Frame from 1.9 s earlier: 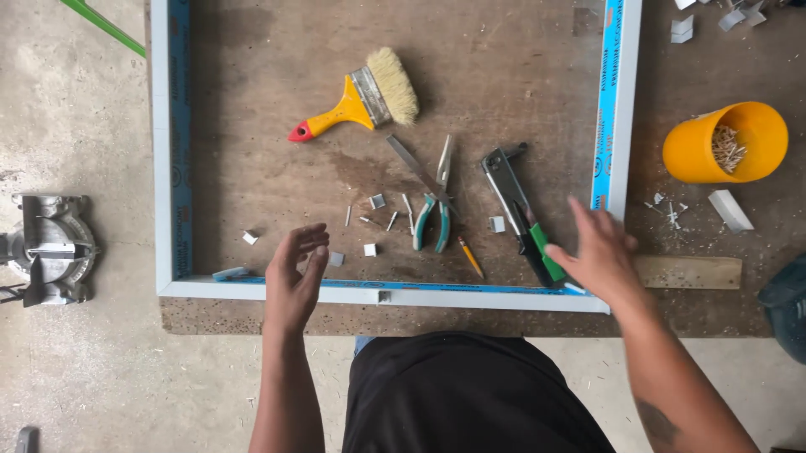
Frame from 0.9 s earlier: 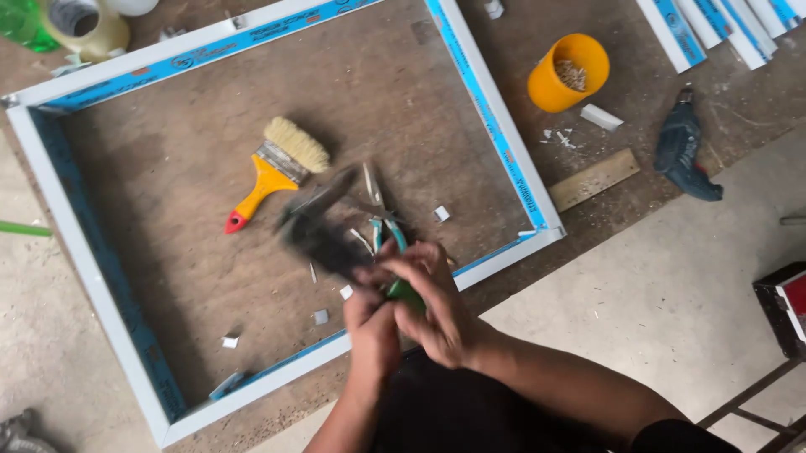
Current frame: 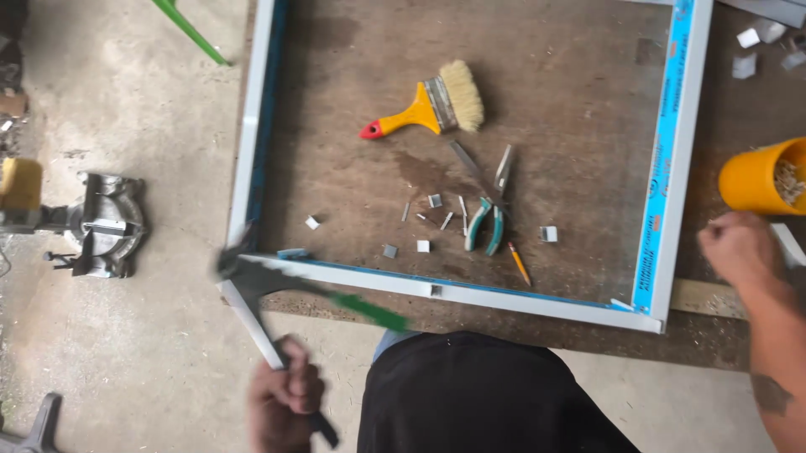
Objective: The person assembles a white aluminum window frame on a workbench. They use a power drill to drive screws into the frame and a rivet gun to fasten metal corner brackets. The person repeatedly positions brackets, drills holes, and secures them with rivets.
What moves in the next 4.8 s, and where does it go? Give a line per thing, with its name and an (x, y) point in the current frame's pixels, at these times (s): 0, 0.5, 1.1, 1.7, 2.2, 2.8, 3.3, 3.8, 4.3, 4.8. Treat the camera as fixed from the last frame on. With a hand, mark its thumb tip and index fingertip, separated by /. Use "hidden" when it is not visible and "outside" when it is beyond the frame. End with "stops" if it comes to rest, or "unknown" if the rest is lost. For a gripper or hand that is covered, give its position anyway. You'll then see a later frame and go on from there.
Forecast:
rivet gun with green handle: (283, 306) (396, 318) (352, 314) (408, 281) (534, 362) (497, 351) (499, 350) (485, 341) stops
blind rivet: hidden (421, 212) (340, 226) (475, 191) (502, 284) (449, 301) (452, 300) hidden hidden hidden
left hand: (295, 394)/(298, 361) (342, 398)/(361, 387) (289, 386)/(312, 381) (374, 373)/(378, 379) (419, 311)/(420, 282) (417, 299)/(420, 290) (421, 307)/(428, 279) (414, 300)/(422, 287) stops
right hand: (709, 231)/(712, 238) (445, 191)/(441, 179) (359, 214)/(358, 204) (349, 332)/(396, 285) (534, 391)/(518, 330) (507, 376)/(487, 361) (506, 376)/(491, 358) (495, 368)/(477, 355) (491, 366)/(483, 350) (505, 369)/(487, 353)

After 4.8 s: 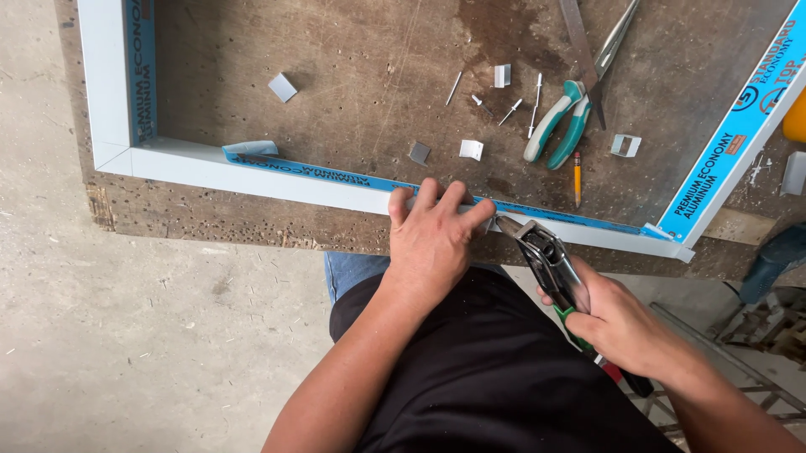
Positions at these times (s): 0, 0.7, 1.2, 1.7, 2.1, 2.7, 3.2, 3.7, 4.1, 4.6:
rivet gun with green handle: (564, 287) (561, 275) (554, 268) (549, 265) (546, 272) (560, 278) (552, 265) (540, 274) (564, 271) (548, 275)
right hand: (576, 319)/(547, 297) (568, 298)/(552, 283) (519, 268)/(551, 277) (517, 265)/(550, 277) (543, 293)/(548, 280) (552, 305)/(550, 288) (526, 270)/(548, 276) (531, 286)/(548, 285) (579, 299)/(561, 290) (554, 297)/(541, 275)

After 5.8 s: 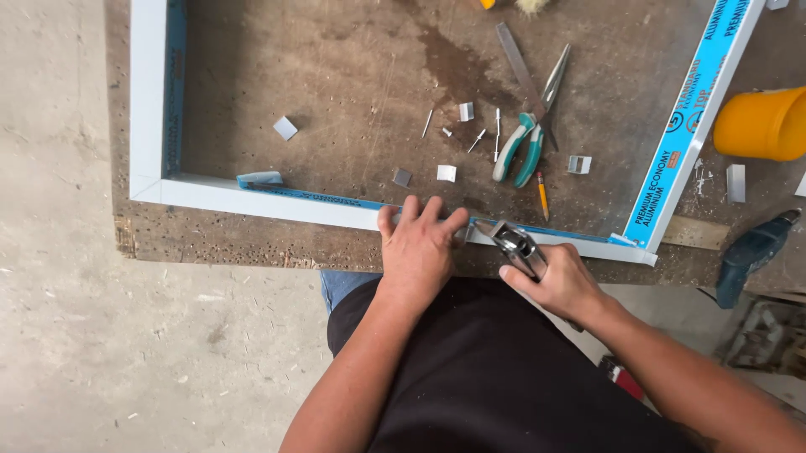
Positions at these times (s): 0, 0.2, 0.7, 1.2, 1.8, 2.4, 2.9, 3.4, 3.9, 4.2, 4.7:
rivet gun with green handle: (531, 260) (603, 257) (661, 280) (323, 313) (283, 234) (321, 178) (321, 176) (326, 171) (318, 172) (316, 171) (305, 169)
small aluminum bracket with blue film: (579, 165) (579, 165) (579, 165) (579, 165) (548, 219) (518, 233) (480, 241) (474, 235) stops
left hand: (452, 241)/(456, 228) (453, 252)/(455, 217) (504, 345)/(481, 267) (390, 319)/(375, 267) (342, 259)/(340, 204) (371, 216)/(378, 171) (372, 211)/(378, 171) (372, 207)/(379, 164) (367, 203)/(373, 155) (364, 207)/(369, 162) (355, 205)/(364, 159)
right hand: (511, 270)/(539, 283) (564, 264)/(573, 277) (633, 272)/(614, 278) (602, 185)/(625, 143) (557, 238)/(557, 203) (525, 251)/(518, 222) (474, 254)/(483, 199) (464, 249)/(476, 220) (470, 242)/(478, 222) stops

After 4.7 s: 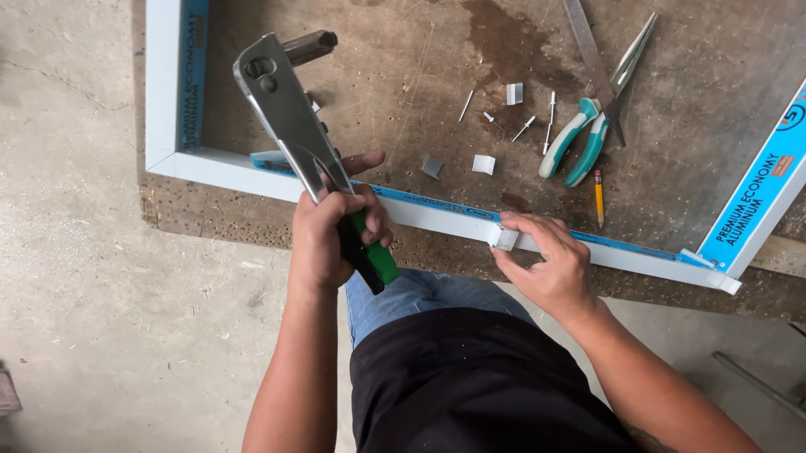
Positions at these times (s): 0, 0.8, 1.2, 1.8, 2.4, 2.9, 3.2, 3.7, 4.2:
rivet gun with green handle: (315, 161) (337, 169) (342, 170) (350, 177) (350, 178) (337, 185) (342, 184) stops
small aluminum bracket with blue film: (505, 238) (528, 249) (531, 253) (531, 256) (526, 254) (525, 257) (517, 255) stops
left hand: (365, 204)/(381, 153) (374, 210)/(394, 159) (375, 208)/(391, 157) (384, 213)/(395, 158) (387, 214)/(398, 159) (383, 216)/(394, 167) (374, 224)/(402, 177) (373, 223)/(401, 179) (381, 221)/(400, 179)
right hand: (492, 245)/(504, 225) (513, 252)/(521, 232) (510, 255)/(519, 233) (516, 256)/(521, 233) (512, 255)/(515, 234) (516, 262)/(523, 241) (511, 256)/(516, 237) stops

